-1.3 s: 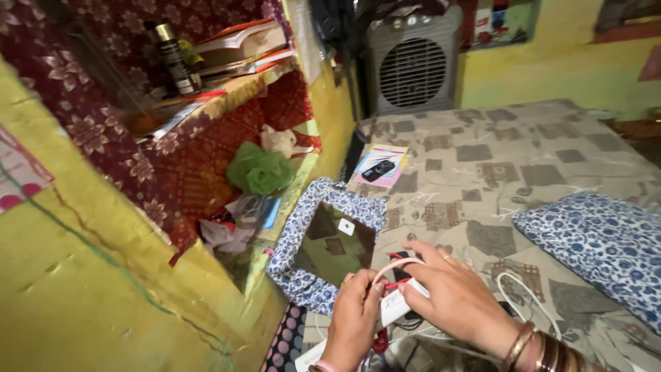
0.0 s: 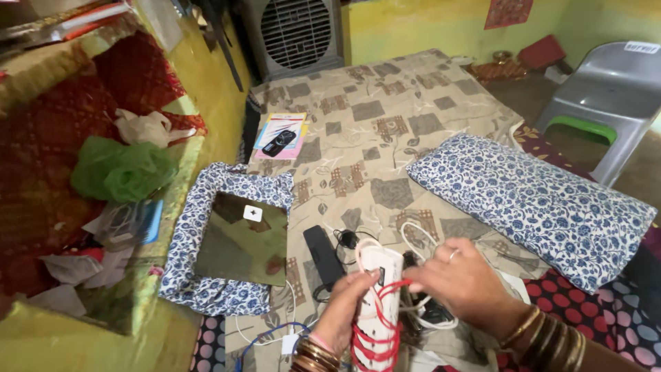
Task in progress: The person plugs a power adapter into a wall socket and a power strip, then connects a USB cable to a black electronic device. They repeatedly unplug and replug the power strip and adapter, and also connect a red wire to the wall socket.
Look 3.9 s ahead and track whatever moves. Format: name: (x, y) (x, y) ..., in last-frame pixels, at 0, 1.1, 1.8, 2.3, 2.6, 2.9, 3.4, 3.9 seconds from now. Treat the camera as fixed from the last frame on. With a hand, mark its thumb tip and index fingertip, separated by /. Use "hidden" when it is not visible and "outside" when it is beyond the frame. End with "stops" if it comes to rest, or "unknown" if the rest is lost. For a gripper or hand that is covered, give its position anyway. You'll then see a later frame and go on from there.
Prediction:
white power strip with red cord: (377, 308) (406, 233) (369, 233) stops
white power adapter with USB cable: (290, 344) (290, 344) (290, 344) (290, 344) (290, 344) (299, 338) (283, 312) (280, 337)
coiled blue wire: (271, 349) (271, 349) (271, 349) (271, 349) (271, 349) (263, 354) (273, 336) (291, 350)
left hand: (375, 275)/(385, 280) (326, 358)/(342, 361) (300, 362)/(312, 362) (284, 365)/(285, 365) (291, 370)/(282, 357) (295, 351)/(289, 328) (283, 358)/(279, 350) (269, 342)/(270, 320)
right hand: (419, 286)/(412, 273) (404, 214)/(400, 215) (397, 237)/(390, 239) (348, 294)/(346, 296) (314, 320)/(305, 308) (312, 328)/(304, 323) (299, 298)/(285, 297) (286, 324)/(284, 321)

